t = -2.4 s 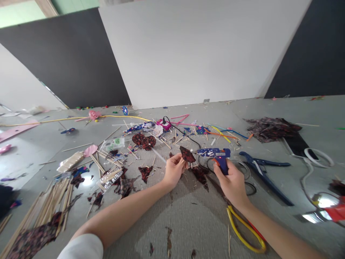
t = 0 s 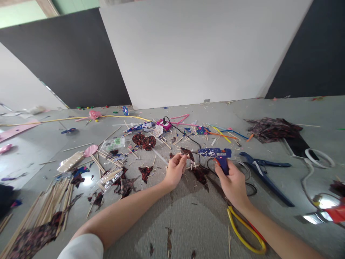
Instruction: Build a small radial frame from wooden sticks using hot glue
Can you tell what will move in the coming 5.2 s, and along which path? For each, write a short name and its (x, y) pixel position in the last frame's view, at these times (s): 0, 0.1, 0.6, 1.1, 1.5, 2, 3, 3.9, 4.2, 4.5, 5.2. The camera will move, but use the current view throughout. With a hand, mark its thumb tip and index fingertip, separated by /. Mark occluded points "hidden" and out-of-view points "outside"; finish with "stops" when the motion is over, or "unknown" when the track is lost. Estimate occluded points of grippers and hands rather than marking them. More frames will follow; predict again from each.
small stick frame with dark patterned fabric: (187, 154) (186, 154) (186, 155) (187, 155) (191, 158) (190, 158) (190, 160) (203, 176) (203, 176) (202, 175) (196, 163)
left hand: (187, 155)/(186, 161) (187, 155)/(184, 162) (187, 155)/(183, 162) (188, 155)/(185, 163) (190, 157)/(187, 162) (190, 158)/(187, 161) (189, 157)/(187, 167) (200, 174)/(196, 179) (201, 174)/(195, 180) (199, 172)/(194, 176) (190, 162)/(193, 160)
right hand: (215, 165)/(216, 166) (215, 165)/(216, 167) (215, 164)/(216, 167) (215, 163)/(218, 165) (216, 161)/(218, 162) (213, 162)/(216, 165) (217, 161)/(218, 160) (210, 177)/(207, 174) (213, 174)/(210, 171) stops

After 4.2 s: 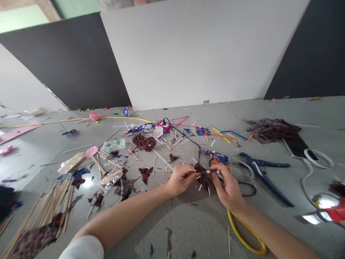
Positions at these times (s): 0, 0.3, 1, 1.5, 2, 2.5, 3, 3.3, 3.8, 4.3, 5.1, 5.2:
small stick frame with dark patterned fabric: (203, 176) (202, 175) (195, 164) (190, 157) stops
left hand: (201, 174)/(195, 180) (199, 172)/(194, 176) (190, 163)/(193, 161) (188, 158)/(188, 157) stops
right hand: (213, 174)/(210, 171) (212, 174)/(210, 172) (213, 173)/(210, 171) (210, 173)/(207, 173) (198, 185)/(196, 185) (197, 184)/(196, 187) (196, 190)/(196, 193) (195, 190)/(193, 190) (196, 189)/(196, 190) (196, 188)/(194, 189) (195, 197)/(196, 197) (194, 202)/(197, 199)

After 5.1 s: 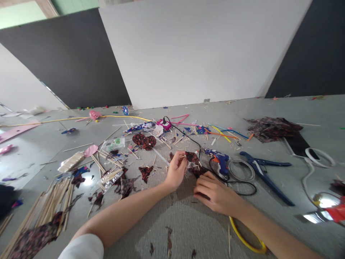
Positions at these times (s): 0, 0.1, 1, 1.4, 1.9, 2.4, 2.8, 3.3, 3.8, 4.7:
right hand: (195, 196)/(197, 196) (194, 201)/(197, 198) (212, 169)/(208, 172) (193, 135)/(194, 138) (189, 137)/(190, 135) (193, 136)/(193, 137) (180, 130)/(181, 133) outside/(206, 258) outside (184, 212)/(168, 200)

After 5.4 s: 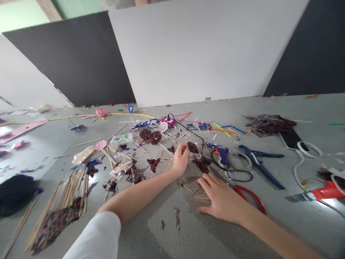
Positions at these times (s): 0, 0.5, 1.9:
small bunch of thin wooden sticks: (196, 194) (188, 184) (188, 184)
right hand: (196, 208)/(197, 186) (196, 186)/(199, 189) (206, 164)/(202, 170)

